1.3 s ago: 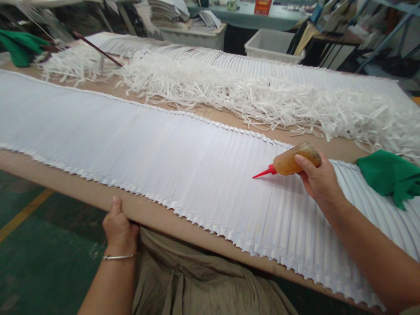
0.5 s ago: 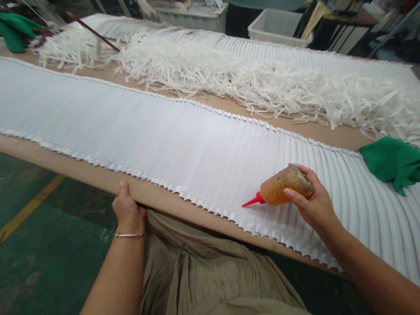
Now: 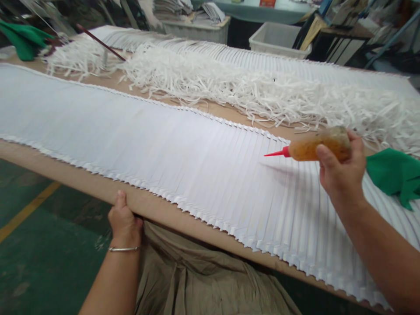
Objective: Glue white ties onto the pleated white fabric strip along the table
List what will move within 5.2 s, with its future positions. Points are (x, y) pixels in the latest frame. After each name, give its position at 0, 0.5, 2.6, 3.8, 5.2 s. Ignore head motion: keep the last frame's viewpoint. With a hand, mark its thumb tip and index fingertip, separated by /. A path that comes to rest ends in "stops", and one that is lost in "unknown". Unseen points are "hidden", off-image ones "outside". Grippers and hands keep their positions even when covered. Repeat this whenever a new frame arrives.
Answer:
amber glue squeeze bottle with red nozzle: (315, 146) (294, 126) hidden (284, 136) hidden
right hand: (314, 151)/(339, 131) (296, 119)/(305, 118) unknown

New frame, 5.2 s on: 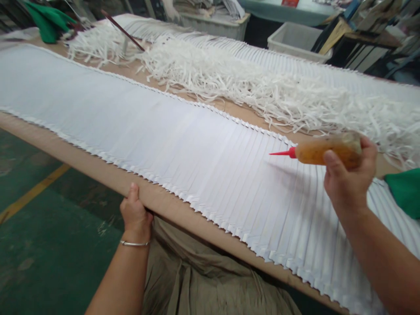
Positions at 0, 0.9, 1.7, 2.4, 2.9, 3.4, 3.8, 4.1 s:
amber glue squeeze bottle with red nozzle: hidden (301, 133) (290, 174) (286, 192) (305, 130) (294, 124) (293, 132) (289, 145)

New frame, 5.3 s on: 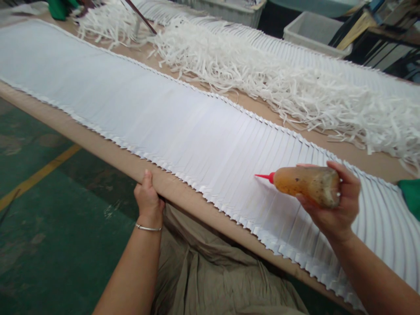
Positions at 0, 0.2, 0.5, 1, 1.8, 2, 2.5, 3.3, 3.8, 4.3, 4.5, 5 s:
amber glue squeeze bottle with red nozzle: (303, 184) (305, 152) (308, 122) (304, 118) (296, 149) (290, 161) (276, 185) (303, 116) (298, 118) (292, 138) (285, 148) (271, 178)

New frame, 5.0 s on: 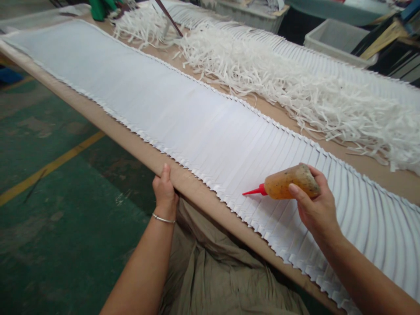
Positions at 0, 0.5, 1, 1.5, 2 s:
amber glue squeeze bottle with red nozzle: (287, 184) (328, 149) (315, 120) (312, 126) (299, 149)
right hand: (290, 188)/(302, 167) (326, 154)/(360, 134) (319, 113)/(329, 114) (315, 120)/(326, 118) (304, 146)/(315, 137)

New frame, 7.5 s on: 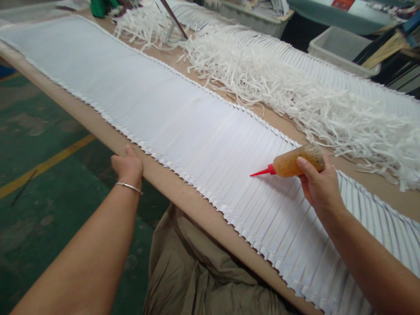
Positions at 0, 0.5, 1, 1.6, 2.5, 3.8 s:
amber glue squeeze bottle with red nozzle: (294, 163) (277, 187) (324, 142) (305, 124) (292, 148) (312, 142)
right hand: (299, 160)/(307, 151) (278, 191)/(289, 169) (327, 138)/(349, 125) (308, 115)/(318, 118) (297, 144)/(305, 137) (309, 148)/(336, 126)

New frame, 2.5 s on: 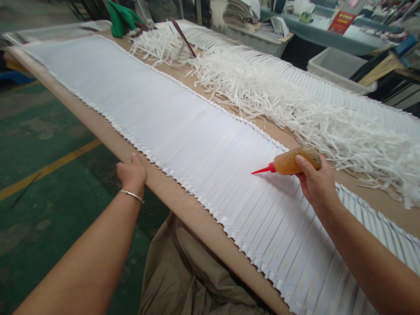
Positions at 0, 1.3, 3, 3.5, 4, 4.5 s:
amber glue squeeze bottle with red nozzle: (293, 162) (313, 157) (281, 167) (263, 189) (305, 152) (297, 131)
right hand: (298, 158)/(306, 151) (310, 163)/(336, 143) (285, 165)/(293, 156) (264, 193)/(275, 174) (307, 152)/(328, 141) (301, 125)/(311, 125)

